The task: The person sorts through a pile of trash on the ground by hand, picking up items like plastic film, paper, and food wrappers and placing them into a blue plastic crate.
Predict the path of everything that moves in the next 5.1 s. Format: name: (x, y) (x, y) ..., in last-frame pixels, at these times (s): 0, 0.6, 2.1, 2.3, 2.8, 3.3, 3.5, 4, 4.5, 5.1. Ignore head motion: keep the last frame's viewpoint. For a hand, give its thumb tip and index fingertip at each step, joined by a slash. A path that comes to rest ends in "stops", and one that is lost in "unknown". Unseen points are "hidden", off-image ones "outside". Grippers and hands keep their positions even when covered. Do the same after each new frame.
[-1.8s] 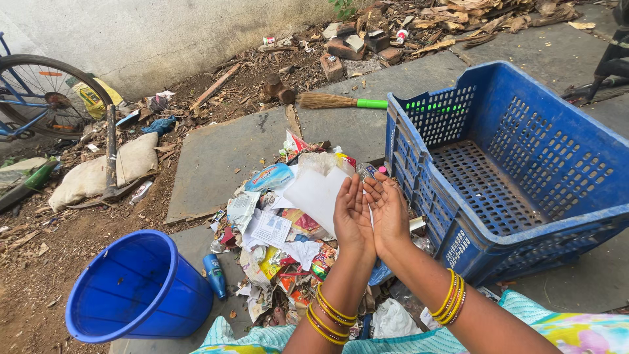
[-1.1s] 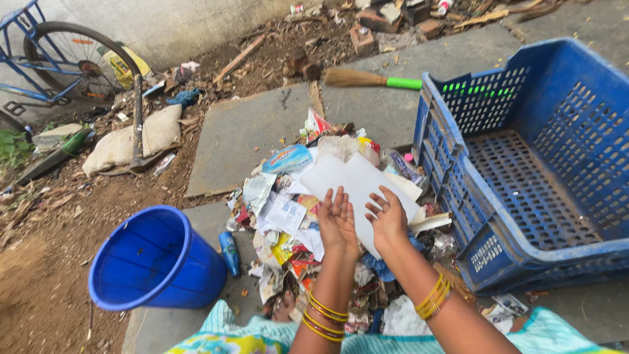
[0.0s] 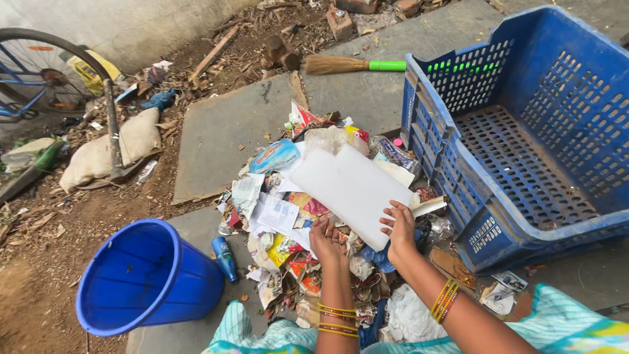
white foam sheet: (351, 192) (349, 189) (344, 208) (339, 199) (380, 153) (373, 143) (369, 143) (366, 141) (364, 142) (364, 136)
left hand: (317, 226)/(319, 220) (347, 223)/(330, 218) (359, 205)/(340, 204) (354, 197)/(341, 194) (334, 206)/(325, 204) (346, 200)/(341, 194) (346, 202)/(339, 195) (344, 201)/(337, 196) (342, 203)/(333, 197) (343, 206)/(331, 200)
right hand: (396, 210)/(392, 204) (390, 227)/(395, 218) (367, 245)/(369, 207) (369, 230)/(377, 197) (421, 183)/(419, 171) (425, 184)/(420, 171) (422, 188)/(419, 173) (418, 190)/(418, 176) (417, 192)/(419, 174) (420, 186)/(425, 171)

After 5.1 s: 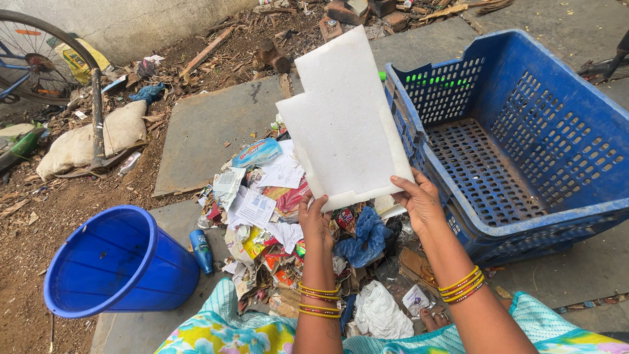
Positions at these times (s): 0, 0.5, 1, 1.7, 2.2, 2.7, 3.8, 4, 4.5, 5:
white foam sheet: (342, 125) (342, 128) (347, 127) (362, 128) (554, 90) (524, 170) (497, 203) stops
clear plastic film: (324, 152) (324, 152) (324, 152) (324, 152) (324, 152) (324, 152) (333, 168) (338, 178) (350, 187) (353, 183)
left hand: (324, 197)/(313, 191) (324, 198)/(313, 191) (318, 194)/(313, 192) (315, 194)/(315, 190) (316, 197)/(313, 190) (314, 201)/(313, 195) (315, 208)/(309, 201) (335, 224)/(332, 207) (348, 234)/(339, 214) (356, 239)/(347, 217)
right hand: (394, 179)/(400, 167) (394, 180)/(399, 169) (392, 182)/(396, 171) (404, 171)/(402, 168) (508, 152)/(582, 135) (497, 180)/(517, 177) (433, 189)/(455, 168) (430, 188)/(452, 170) (424, 172)/(441, 153) (374, 234)/(381, 211)

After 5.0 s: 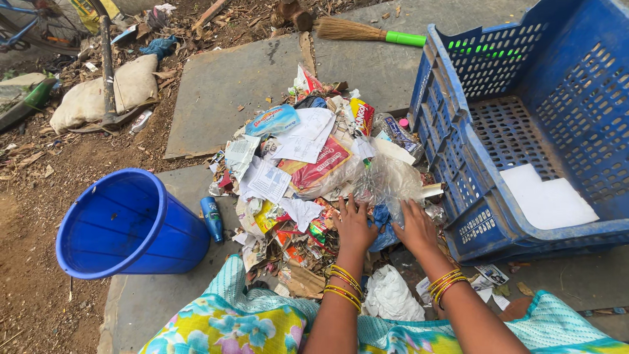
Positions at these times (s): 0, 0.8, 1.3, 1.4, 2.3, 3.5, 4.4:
clear plastic film: (390, 183) (388, 168) (390, 171) (391, 171) (389, 192) (537, 169) (558, 193)
left hand: (374, 228)/(365, 203) (355, 184)/(327, 167) (361, 188)/(351, 178) (361, 187)/(355, 176) (378, 187)/(384, 181) (325, 183)/(322, 175) (326, 186)/(323, 178)
right hand: (394, 223)/(403, 199) (420, 173)/(416, 171) (438, 171)/(433, 167) (440, 170)/(435, 166) (389, 214)/(397, 164) (562, 174)/(561, 155) (523, 163)/(526, 152)

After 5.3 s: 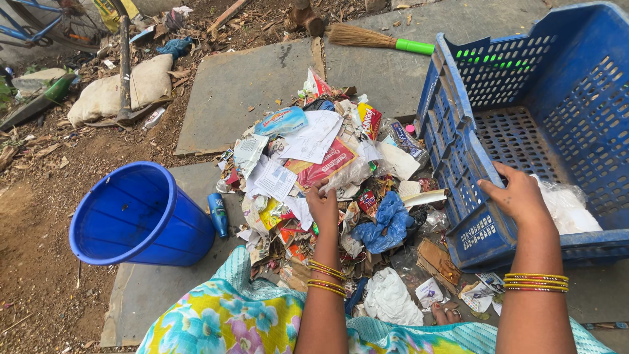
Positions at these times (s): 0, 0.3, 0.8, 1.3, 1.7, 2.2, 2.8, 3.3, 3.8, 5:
white handwritten paper sheet: (312, 137) (312, 137) (312, 137) (312, 137) (312, 137) (312, 137) (316, 125) (333, 117) (355, 156) (389, 163)
blue plastic crate: (528, 141) (531, 142) (535, 144) (532, 142) (532, 141) (524, 134) (524, 126) (541, 150) (540, 186) (569, 160)
left hand: (333, 189)/(326, 181) (336, 190)/(330, 183) (347, 215)/(336, 206) (341, 211)/(333, 205) (334, 199)/(326, 189) (336, 167)/(322, 146) (313, 149)/(312, 145) (302, 109)/(303, 118) (313, 130)/(323, 124) (324, 153)/(307, 143)
right hand: (479, 184)/(494, 164) (478, 183)/(490, 164) (481, 180)/(495, 162) (480, 180)/(492, 162) (479, 181)/(494, 163) (478, 181)/(492, 162) (478, 178)/(492, 160) (476, 186)/(489, 170) (480, 236)/(488, 212) (424, 165)/(423, 157)

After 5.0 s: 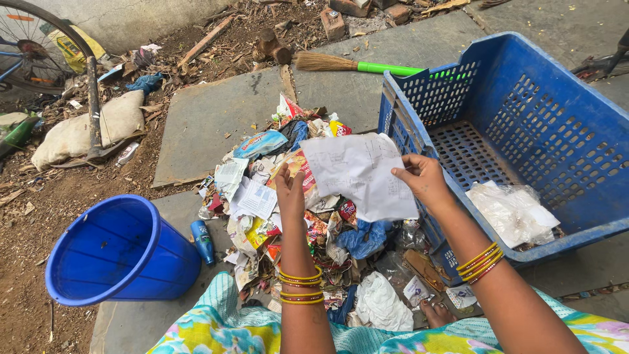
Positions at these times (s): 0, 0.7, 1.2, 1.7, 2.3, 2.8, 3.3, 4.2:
white handwritten paper sheet: (361, 175) (343, 173) (366, 189) (369, 187) (410, 149) (523, 131) (497, 187) (476, 203)
left hand: (301, 172)/(285, 164) (326, 192)/(322, 176) (340, 203)/(342, 186) (341, 200)/(343, 182) (322, 179)/(316, 164) (333, 178)/(331, 166) (330, 179)/(328, 168) (327, 207)/(319, 198)
right hand: (391, 174)/(389, 168) (369, 192)/(372, 175) (389, 195)/(401, 160) (388, 200)/(392, 187) (426, 163)/(430, 161) (523, 156)/(539, 149) (528, 179)/(555, 163) (518, 176)/(521, 157)

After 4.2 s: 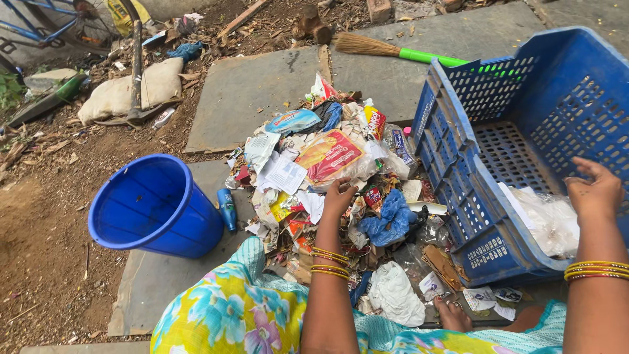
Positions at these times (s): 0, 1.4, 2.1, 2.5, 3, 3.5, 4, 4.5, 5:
small printed leaflet: (285, 175) (284, 170) (293, 155) (353, 149) (406, 159) (420, 164) (419, 164) (547, 156) (558, 232)
blue plastic crate: (526, 157) (488, 149) (505, 156) (537, 156) stops
left hand: (356, 189)/(348, 179) (290, 187)/(289, 191) (295, 179)/(294, 183) (333, 168)/(327, 168) (376, 173)/(371, 170) (386, 175)/(382, 170) (388, 174)/(383, 169) (329, 178)/(323, 172) (305, 186)/(299, 182)
right hand: (568, 183)/(576, 163) (461, 176)/(480, 161) (461, 178)/(479, 163) (463, 168)/(480, 141) (438, 162)/(444, 141) (442, 161)/(443, 154) (445, 161)/(445, 156) (572, 152)/(574, 146) (553, 169)/(561, 166)

